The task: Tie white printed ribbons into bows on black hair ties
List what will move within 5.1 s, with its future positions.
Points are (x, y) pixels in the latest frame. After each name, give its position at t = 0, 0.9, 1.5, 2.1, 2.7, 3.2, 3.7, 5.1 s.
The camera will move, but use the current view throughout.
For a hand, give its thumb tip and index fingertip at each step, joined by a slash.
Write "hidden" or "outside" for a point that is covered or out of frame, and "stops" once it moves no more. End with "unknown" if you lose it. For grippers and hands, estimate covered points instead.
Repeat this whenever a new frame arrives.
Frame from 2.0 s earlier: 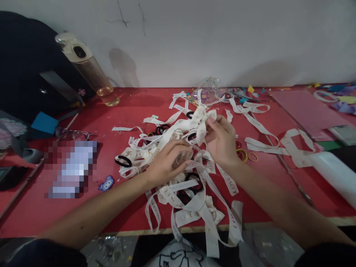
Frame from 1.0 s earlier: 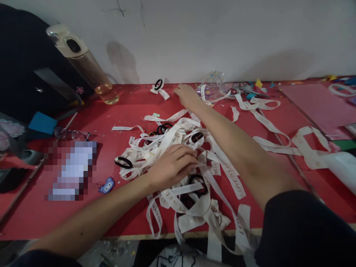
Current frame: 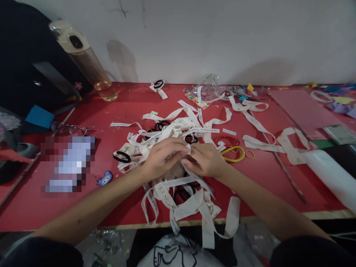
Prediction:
white printed ribbon: (190, 159) (202, 152) (187, 153) (169, 157) (190, 153) (189, 166) (190, 174) (194, 163)
black hair tie: (191, 139) (191, 139) hidden hidden hidden hidden (197, 147) (197, 148)
left hand: (183, 151)/(190, 152) (184, 159)/(196, 163) (181, 158)/(193, 162) unknown
right hand: (184, 157)/(184, 154) (206, 140)/(204, 143) (195, 147)/(196, 148) (214, 128)/(210, 135) (203, 138)/(196, 144) (189, 162)/(187, 162) (184, 165)/(183, 164) (191, 150)/(191, 142)

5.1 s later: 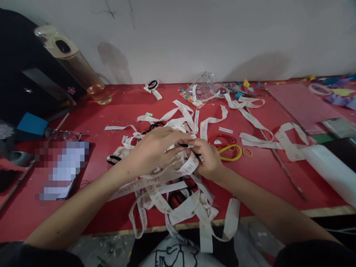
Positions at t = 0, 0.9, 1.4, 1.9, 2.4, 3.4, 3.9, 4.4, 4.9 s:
white printed ribbon: (189, 165) (206, 160) (200, 162) (185, 159) (181, 159) (193, 181) (192, 172) (197, 179) (193, 147)
black hair tie: (190, 149) (202, 155) (196, 154) (192, 148) (182, 144) (176, 145) (180, 143) (183, 144) hidden
left hand: (183, 147)/(190, 139) (197, 164)/(198, 152) (186, 158)/(194, 151) (174, 152)/(185, 152) (172, 153)/(179, 151) (179, 178)/(185, 180) (199, 226)/(195, 225) (174, 168)/(183, 169) (184, 148)/(192, 143)
right hand: (185, 152)/(184, 143) (206, 154)/(205, 151) (202, 155)/(201, 149) (186, 156)/(186, 149) (184, 159)/(180, 142) (188, 158)/(173, 143) (191, 149)/(179, 144) (201, 142)/(188, 138) (189, 154)/(188, 154)

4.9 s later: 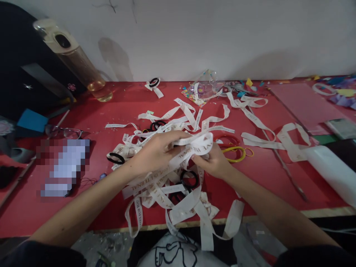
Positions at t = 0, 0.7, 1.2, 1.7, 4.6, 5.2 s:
white printed ribbon: (195, 146) (185, 150) (183, 148) (184, 146) (190, 129) (228, 127)
left hand: (185, 147)/(193, 142) (169, 146)/(175, 143) (169, 148)/(181, 141) (168, 143)/(176, 136) (186, 117)/(190, 141) (202, 141)/(204, 103)
right hand: (190, 153)/(189, 153) (191, 154)/(185, 156) (189, 150)/(182, 150) (200, 143)/(191, 133) (210, 132)/(194, 119) (224, 114)/(219, 116)

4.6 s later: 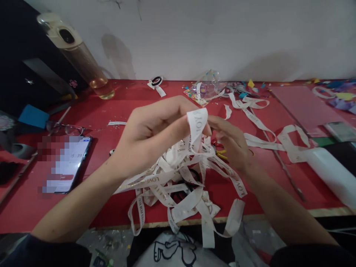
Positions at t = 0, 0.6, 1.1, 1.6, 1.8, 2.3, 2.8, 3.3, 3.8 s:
white printed ribbon: (196, 128) (236, 126) (221, 137) (187, 143) (203, 135) (199, 147) (192, 155) (196, 158) (186, 146)
black hair tie: hidden (223, 108) (216, 119) (183, 149) (192, 145) (195, 139) (196, 141) (193, 140) hidden
left hand: (197, 115)/(201, 139) (208, 140)/(212, 102) (199, 126)/(205, 139) (182, 115)/(182, 122) (189, 126)/(184, 127) (211, 160)/(214, 185) (205, 164)/(210, 186) (198, 151)/(221, 197) (210, 144)/(219, 173)
right hand: (215, 132)/(199, 118) (232, 114)/(227, 115) (223, 129)/(220, 125) (187, 151)/(187, 143) (199, 141)/(201, 140) (195, 132)/(200, 139) (193, 143)/(182, 135) (208, 130)/(199, 129) (189, 136)/(182, 132)

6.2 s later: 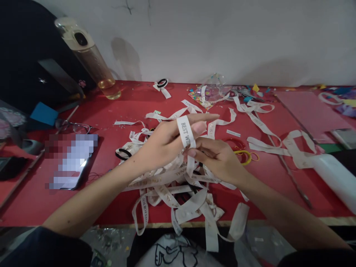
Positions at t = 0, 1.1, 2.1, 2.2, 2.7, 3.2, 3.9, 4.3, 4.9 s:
white printed ribbon: (187, 137) (187, 146) (197, 150) (198, 150) (188, 161) (195, 159) (204, 162) (202, 164) (195, 167)
right hand: (185, 153)/(187, 159) (194, 173)/(187, 174) (201, 141)/(195, 130) (202, 138)/(199, 126) (198, 153)/(192, 138) (202, 139)/(198, 137) (209, 144)/(205, 141) (209, 145)/(203, 140) (202, 143)/(196, 141)

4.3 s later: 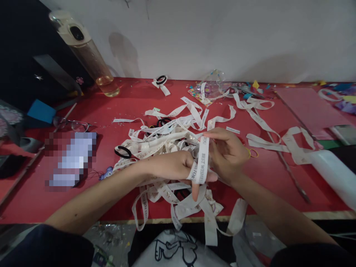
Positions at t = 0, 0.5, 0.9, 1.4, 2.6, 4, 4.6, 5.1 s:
white printed ribbon: (202, 160) (195, 163) (174, 137) (183, 140) (197, 152) (190, 143) (204, 153) (200, 165)
left hand: (218, 182)/(196, 200) (223, 196)/(212, 209) (183, 114)/(210, 134) (196, 126)/(209, 127) (210, 158)/(211, 161) (197, 134)/(198, 124) (203, 165)/(198, 168) (210, 185)/(224, 166)
right hand: (208, 141)/(203, 136) (202, 140)/(196, 137) (197, 138)/(197, 137) (187, 157)/(177, 157) (200, 141)/(195, 141) (192, 164)/(181, 166) (213, 141)/(196, 128) (210, 124)/(206, 118)

